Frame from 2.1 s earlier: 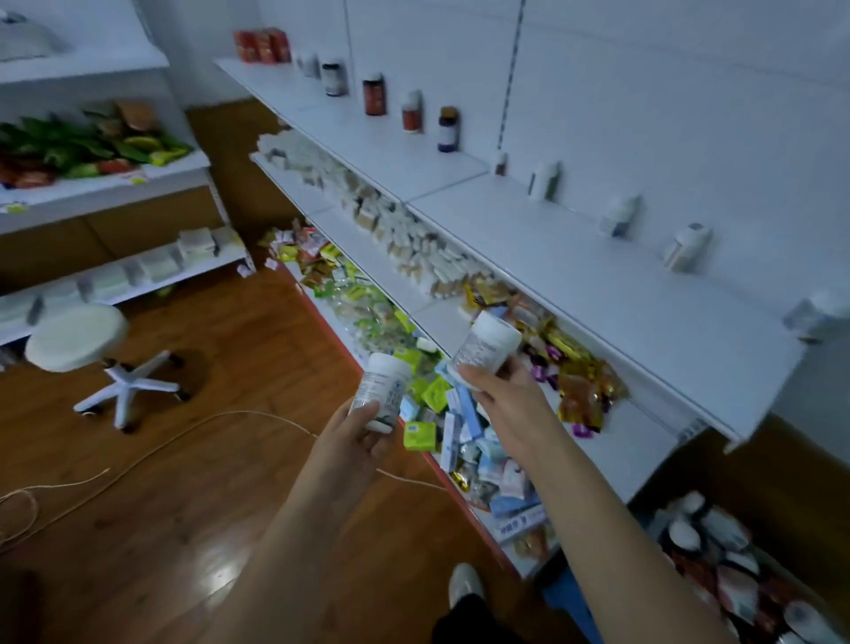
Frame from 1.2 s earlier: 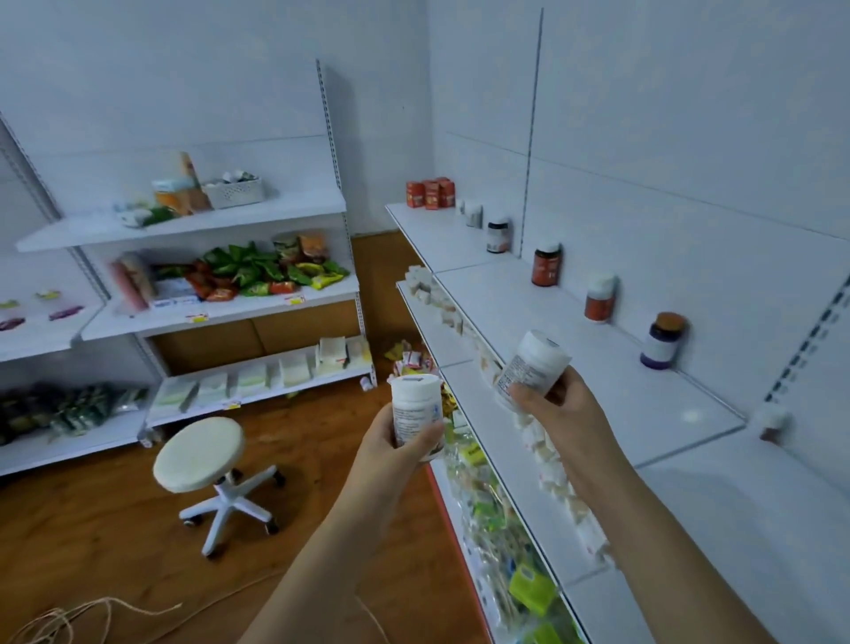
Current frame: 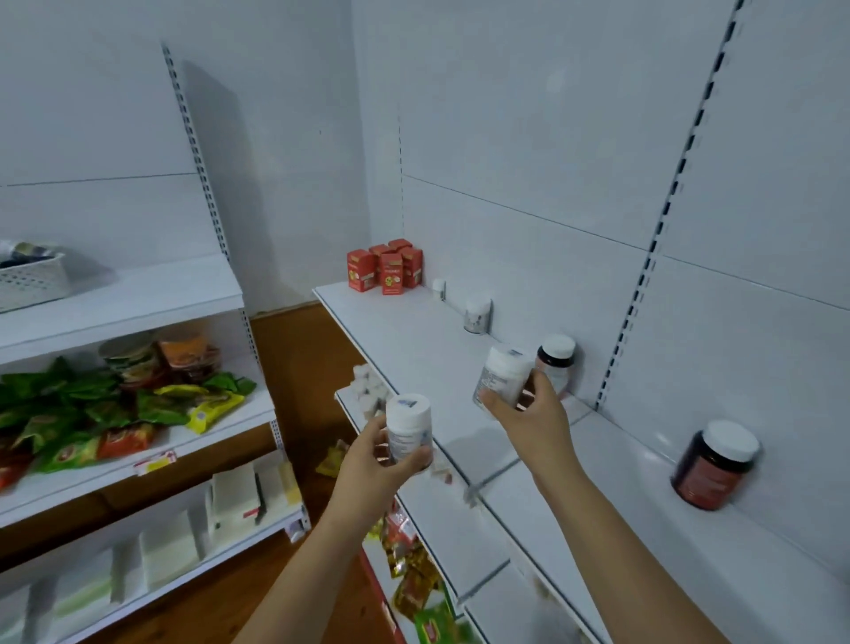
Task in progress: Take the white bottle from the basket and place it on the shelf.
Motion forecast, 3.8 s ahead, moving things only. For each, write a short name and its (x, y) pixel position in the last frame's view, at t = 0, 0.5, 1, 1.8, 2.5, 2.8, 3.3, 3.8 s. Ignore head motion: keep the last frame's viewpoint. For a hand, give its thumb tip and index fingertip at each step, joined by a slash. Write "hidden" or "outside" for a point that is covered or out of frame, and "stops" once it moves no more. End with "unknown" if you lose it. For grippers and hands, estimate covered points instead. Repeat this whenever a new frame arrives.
white bottle: (409, 430) (423, 319) (449, 313) (442, 308) hidden hidden hidden hidden
white bottle: (503, 378) (485, 299) (470, 308) (465, 308) hidden hidden hidden hidden
left hand: (431, 447)/(405, 411) (435, 347)/(425, 326) (448, 340)/(451, 327) (436, 386)/(447, 381) outside unknown
right hand: (481, 391)/(507, 369) (473, 323)/(495, 313) (461, 337)/(481, 327) (492, 358)/(526, 355) unknown

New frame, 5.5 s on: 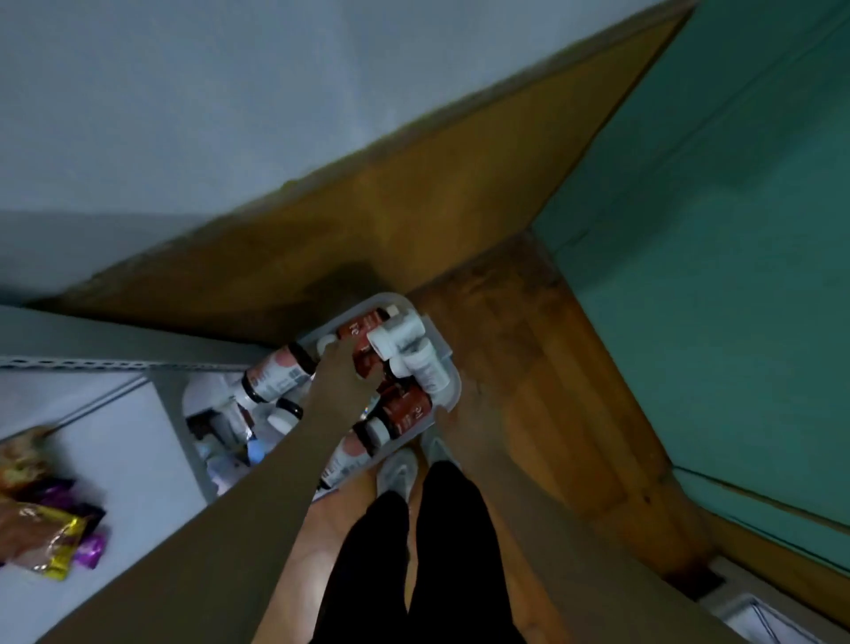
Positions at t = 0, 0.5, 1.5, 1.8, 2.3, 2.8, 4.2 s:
white bottle: (396, 333) (397, 333) outside outside hidden hidden hidden
white bottle: (425, 365) (422, 364) outside outside hidden hidden hidden
left hand: (379, 367)/(367, 347) (402, 354)/(379, 330) outside outside unknown
right hand: (433, 401)/(462, 371) (417, 386)/(439, 361) outside/(241, 628) outside unknown

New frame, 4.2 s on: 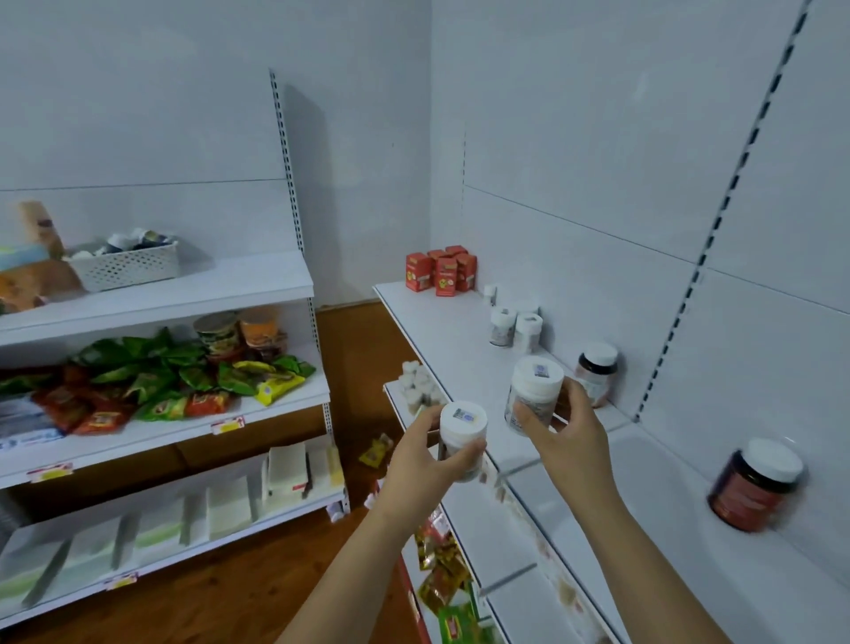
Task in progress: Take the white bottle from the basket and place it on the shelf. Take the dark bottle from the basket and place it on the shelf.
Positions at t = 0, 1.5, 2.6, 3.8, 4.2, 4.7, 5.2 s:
white bottle: (462, 438) (481, 335) stops
white bottle: (534, 394) (509, 337) stops
left hand: (484, 439)/(460, 406) (447, 341)/(453, 325) unknown
right hand: (514, 407)/(541, 375) (517, 344)/(541, 342) unknown

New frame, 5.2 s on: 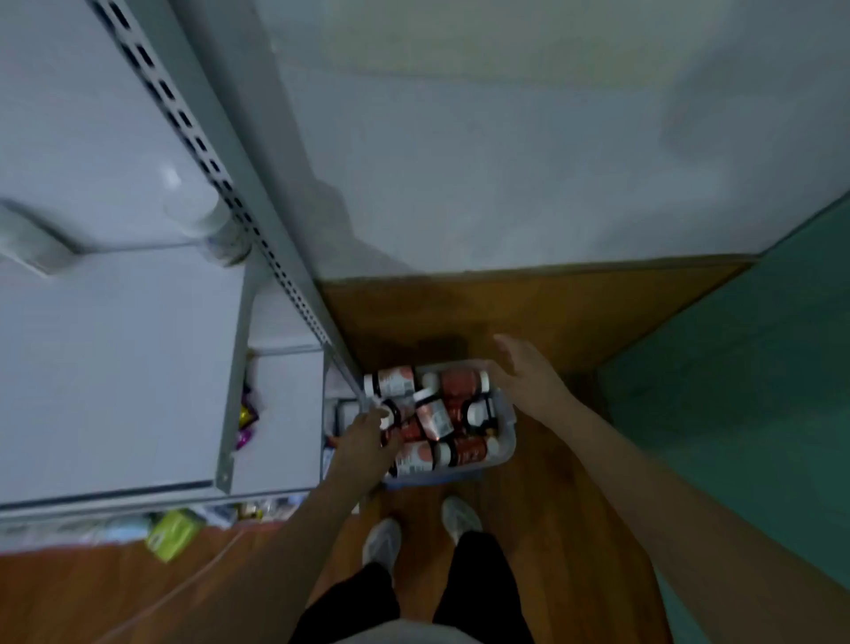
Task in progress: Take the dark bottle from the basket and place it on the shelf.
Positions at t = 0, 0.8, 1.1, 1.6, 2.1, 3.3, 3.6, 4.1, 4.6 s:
dark bottle with white cap and pink-white label: (414, 457) (417, 457) (415, 458) (385, 488) outside hidden hidden hidden hidden
dark bottle with white cap and pink-white label: (433, 414) (430, 411) (431, 412) (445, 426) (266, 624) hidden hidden hidden hidden
left hand: (403, 433)/(390, 417) (414, 471)/(397, 443) (414, 474)/(398, 442) (397, 502)/(364, 487) outside unknown
right hand: (483, 359)/(495, 334) (423, 414)/(430, 397) (420, 411)/(429, 389) (432, 422)/(439, 392) (242, 624)/(234, 556) unknown

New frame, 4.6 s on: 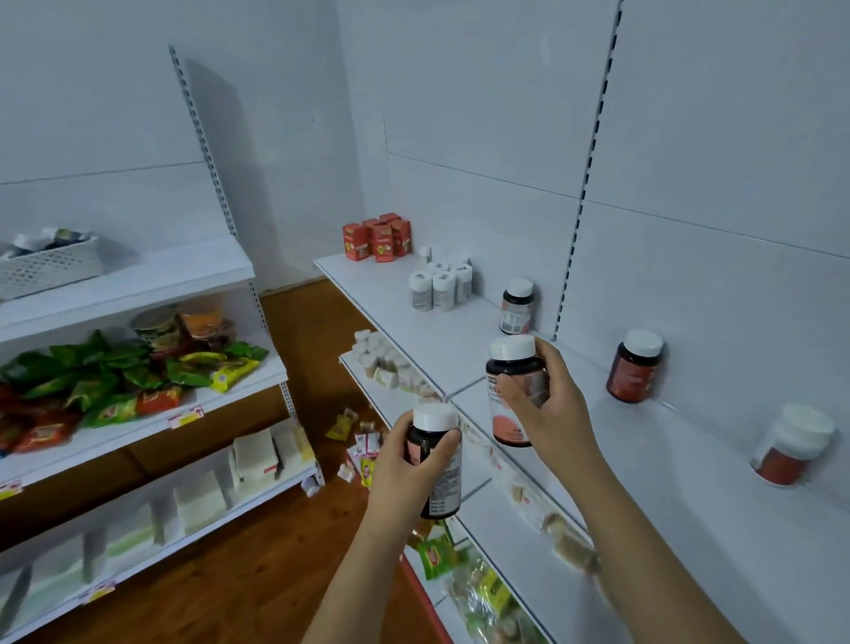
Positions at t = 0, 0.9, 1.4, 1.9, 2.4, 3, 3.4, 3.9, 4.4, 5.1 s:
dark bottle with white cap and pink-white label: (434, 461) (490, 315) stops
dark bottle with white cap and pink-white label: (517, 390) (536, 320) (528, 322) stops
left hand: (459, 434)/(443, 414) (495, 333)/(497, 296) (484, 336)/(490, 304) (549, 380)/(561, 356) outside unknown
right hand: (498, 377)/(517, 343) (515, 325)/(549, 302) (516, 328)/(562, 321) (610, 363)/(661, 349) unknown

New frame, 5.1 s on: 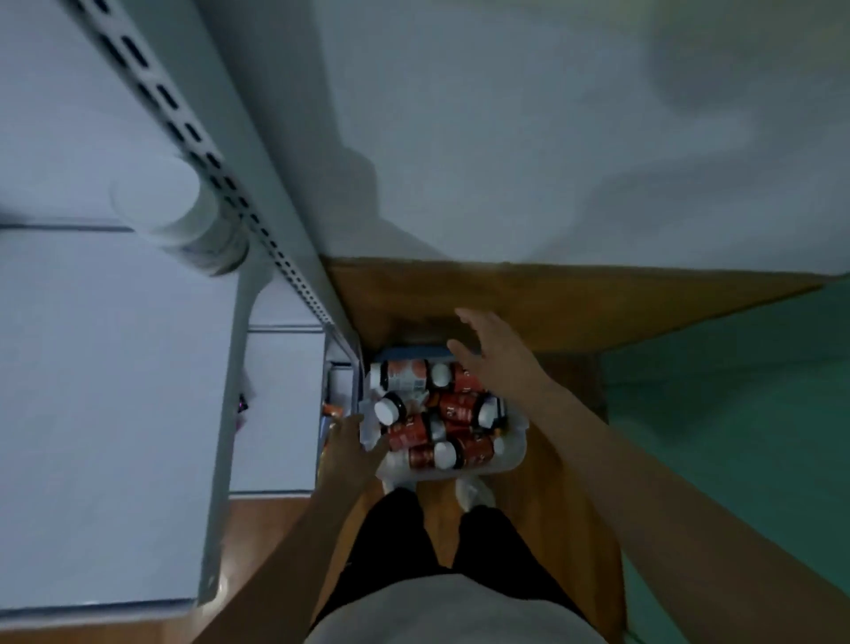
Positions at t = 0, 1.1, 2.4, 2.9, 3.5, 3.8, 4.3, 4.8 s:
dark bottle with white cap and pink-white label: (400, 406) (402, 425) hidden hidden hidden hidden hidden hidden
dark bottle with white cap and pink-white label: (401, 376) (432, 382) hidden hidden hidden hidden hidden hidden
left hand: (391, 439)/(366, 429) (415, 432)/(383, 420) unknown
right hand: (449, 339)/(458, 307) (443, 405)/(441, 369) unknown

